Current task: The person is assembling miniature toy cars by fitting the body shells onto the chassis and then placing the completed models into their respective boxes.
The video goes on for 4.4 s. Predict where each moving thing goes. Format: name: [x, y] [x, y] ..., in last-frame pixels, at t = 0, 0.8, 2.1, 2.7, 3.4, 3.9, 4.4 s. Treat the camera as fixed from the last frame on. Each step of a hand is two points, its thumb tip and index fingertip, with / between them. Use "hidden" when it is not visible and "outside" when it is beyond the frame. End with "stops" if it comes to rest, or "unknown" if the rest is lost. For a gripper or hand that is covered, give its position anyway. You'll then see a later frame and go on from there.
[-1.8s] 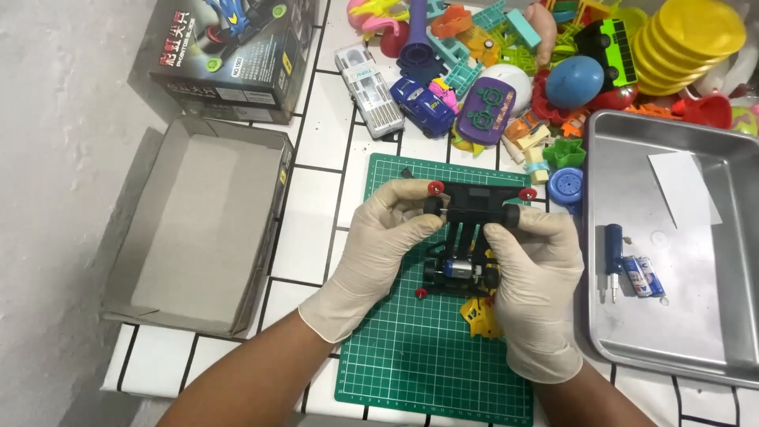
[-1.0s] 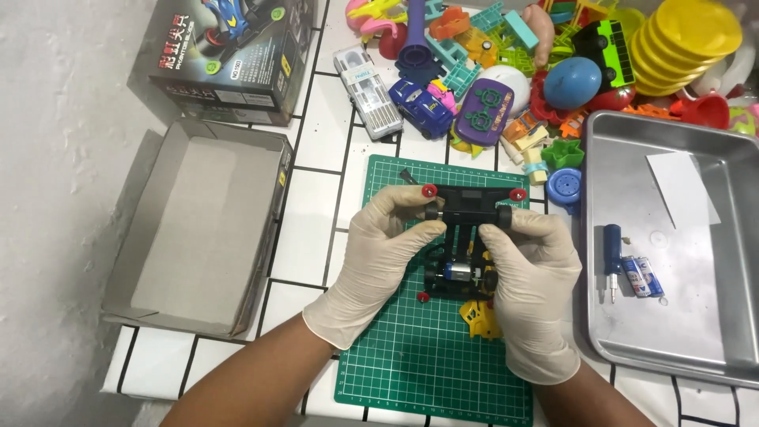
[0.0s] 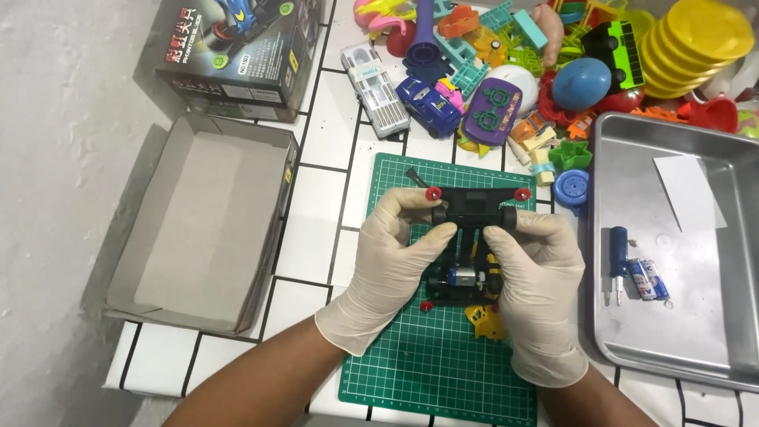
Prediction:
black toy car chassis with red rollers: [468, 246] [477, 239] [375, 156] [381, 155] [421, 183] [436, 198] [454, 203]
long black plastic retaining clip: [415, 177] [415, 177] hidden hidden [529, 170] [522, 182] [463, 214]
left hand: [452, 225]/[439, 199] [468, 241]/[448, 191] [374, 158]/[371, 157] [377, 158]/[377, 157] [413, 182]/[419, 177] [421, 199]/[428, 196] [440, 209]/[448, 201]
right hand: [492, 232]/[509, 223] [503, 224]/[525, 216] [461, 213]/[456, 206] [451, 215]/[437, 207] [532, 191]/[543, 175] [538, 192]/[552, 186] [478, 214]/[481, 202]

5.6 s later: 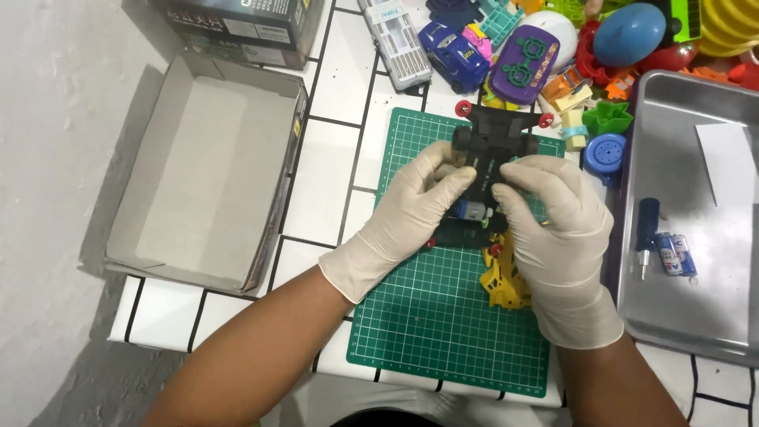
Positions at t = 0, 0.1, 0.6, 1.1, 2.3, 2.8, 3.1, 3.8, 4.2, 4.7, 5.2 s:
black toy car chassis with red rollers: [484, 176] [485, 175] [490, 175] [475, 168] [472, 220] [464, 226] stops
yellow toy car body shell: [503, 273] [503, 273] [503, 273] [503, 273] [503, 273] [523, 262] [526, 256] [536, 200] [485, 137] [488, 141] [498, 153]
small yellow rear spoiler: [544, 248] [544, 248] [544, 248] [544, 248] [544, 248] [542, 234] [551, 226] [585, 175] [540, 183] [478, 202] [486, 200]
long black plastic retaining clip: [487, 177] [487, 176] [489, 176] [471, 166] hidden hidden hidden hidden hidden hidden hidden
left hand: [472, 170]/[481, 164] [472, 170]/[482, 162] [473, 172]/[484, 156] [458, 160]/[461, 146] [476, 192]/[455, 166] [519, 304]/[525, 212] [515, 294]/[544, 203] [509, 221]/[484, 129] [479, 166]/[468, 137] [478, 169]/[472, 150] [485, 177]/[481, 154]
right hand: [498, 180]/[507, 172] [499, 184]/[513, 170] [502, 187]/[509, 175] [540, 169]/[544, 138] [554, 277]/[538, 235] [553, 258]/[536, 214] [559, 244]/[543, 204] [585, 186]/[582, 150] [547, 191]/[561, 172] [485, 209]/[497, 196] [490, 206]/[503, 199]

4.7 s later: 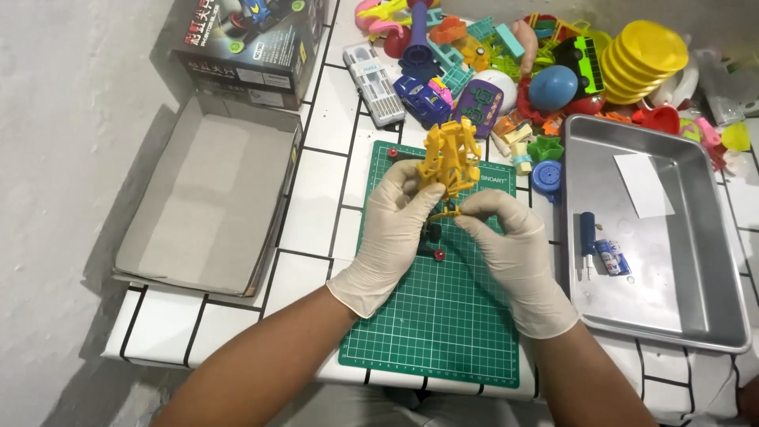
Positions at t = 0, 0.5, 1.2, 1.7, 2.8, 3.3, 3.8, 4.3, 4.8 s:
yellow toy car body shell: [451, 158] [459, 167] [474, 162] [484, 183] [479, 191] [482, 196] [481, 199] [444, 145] [445, 154]
small yellow rear spoiler: [447, 212] [454, 209] [471, 209] [470, 220] [467, 220] [470, 223] [470, 221] [463, 196] [457, 205]
left hand: [445, 181]/[440, 167] [450, 186]/[447, 169] [466, 209]/[462, 171] [473, 228]/[474, 181] [475, 224]/[475, 186] [481, 224]/[480, 187] [473, 225]/[476, 196] [461, 203]/[431, 126] [448, 196]/[431, 129]
right hand: [453, 218]/[462, 207] [457, 214]/[467, 207] [467, 211]/[479, 206] [469, 228]/[482, 218] [470, 228]/[481, 220] [474, 230]/[489, 222] [474, 229]/[492, 223] [474, 212]/[512, 160] [436, 225]/[467, 166]

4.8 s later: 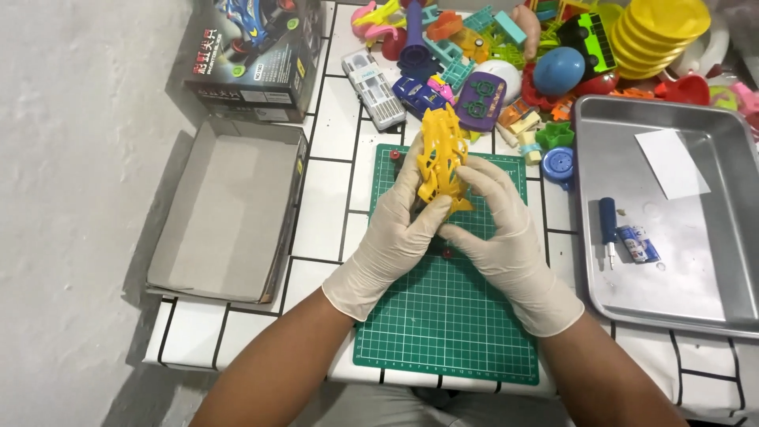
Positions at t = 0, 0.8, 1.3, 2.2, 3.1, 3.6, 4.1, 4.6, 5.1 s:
black toy car chassis with red rollers: [417, 206] [421, 204] [424, 203] [410, 158] [413, 184] [425, 188] stops
yellow toy car body shell: [441, 154] [473, 157] [469, 159] [441, 170] [433, 175] [428, 174] [426, 175] stops
small yellow rear spoiler: [455, 204] [487, 197] [483, 200] [457, 221] [446, 226] [440, 219] [437, 210] stops
left hand: [445, 196]/[422, 131] [419, 198]/[395, 197] [408, 198]/[401, 200] [409, 168]/[418, 150] [400, 179]/[418, 166] [410, 163]/[425, 161] [400, 161]/[421, 160] [415, 160]/[425, 159] [434, 173]/[423, 164]
right hand: [437, 226]/[462, 164] [456, 211]/[496, 148] [454, 213]/[493, 148] [427, 245]/[459, 168] [417, 249]/[453, 172] [439, 233]/[446, 168] [444, 218]/[445, 178] stops

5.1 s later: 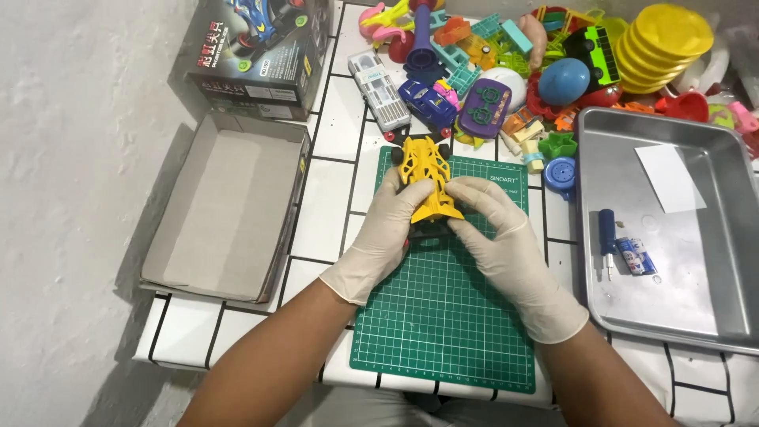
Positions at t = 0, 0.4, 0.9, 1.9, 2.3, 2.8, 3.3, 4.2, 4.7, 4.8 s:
black toy car chassis with red rollers: [425, 192] [406, 179] [399, 175] [408, 189] [409, 191] [415, 194] stops
yellow toy car body shell: [426, 177] [403, 163] [397, 160] [413, 173] [414, 175] [420, 179] stops
small yellow rear spoiler: [436, 211] [418, 194] [416, 185] [430, 193] [432, 196] [439, 196] stops
small black body lock: hidden [459, 205] [426, 229] [423, 223] [426, 224] [427, 223] [427, 220] [420, 218] stops
left hand: [438, 175]/[427, 165] [416, 164]/[405, 156] [410, 156]/[399, 149] [413, 162]/[414, 162] [414, 165]/[417, 164] [416, 174]/[430, 172] stops
right hand: [448, 220]/[447, 183] [470, 214]/[468, 199] [441, 231]/[437, 230] [423, 222]/[427, 233] [427, 219]/[427, 227] [441, 208]/[428, 222] [448, 208]/[430, 218] [429, 213]/[419, 224] [438, 208]/[418, 219] [437, 206]/[418, 218]

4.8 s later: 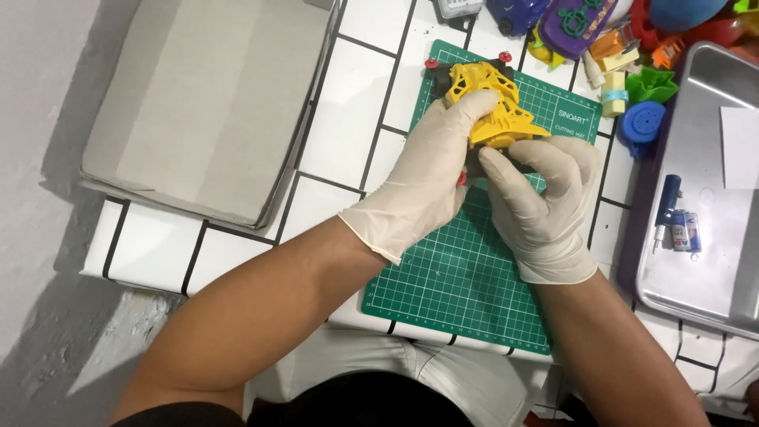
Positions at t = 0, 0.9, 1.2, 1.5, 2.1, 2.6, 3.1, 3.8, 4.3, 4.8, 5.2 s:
black toy car chassis with red rollers: [485, 121] [498, 109] [512, 120] [529, 130] [532, 128] [531, 130] [535, 133] [543, 135] stops
yellow toy car body shell: [490, 103] [504, 88] [522, 102] [538, 116] [539, 116] [540, 118] [543, 123] [580, 136] stops
small yellow rear spoiler: [510, 129] [495, 138] [501, 151] [515, 152] [519, 141] [521, 143] [527, 155] [543, 180] hidden hidden hidden
left hand: [492, 94]/[498, 94] [528, 95]/[498, 65] [532, 108]/[485, 70] [541, 129]/[519, 70] [514, 176]/[511, 68] [517, 170]/[505, 76] [517, 171]/[510, 78] [608, 199]/[617, 192] [583, 205]/[576, 208] [583, 199]/[577, 215] [617, 211]/[605, 229]
right hand: [499, 140]/[487, 153] [508, 187]/[573, 97] [512, 186]/[552, 102] [516, 180]/[544, 109] [518, 171]/[545, 114] [518, 173]/[545, 115] [524, 184]/[547, 120] [508, 220]/[606, 83] [507, 179]/[610, 74] [503, 178]/[588, 82] [485, 175]/[560, 81]

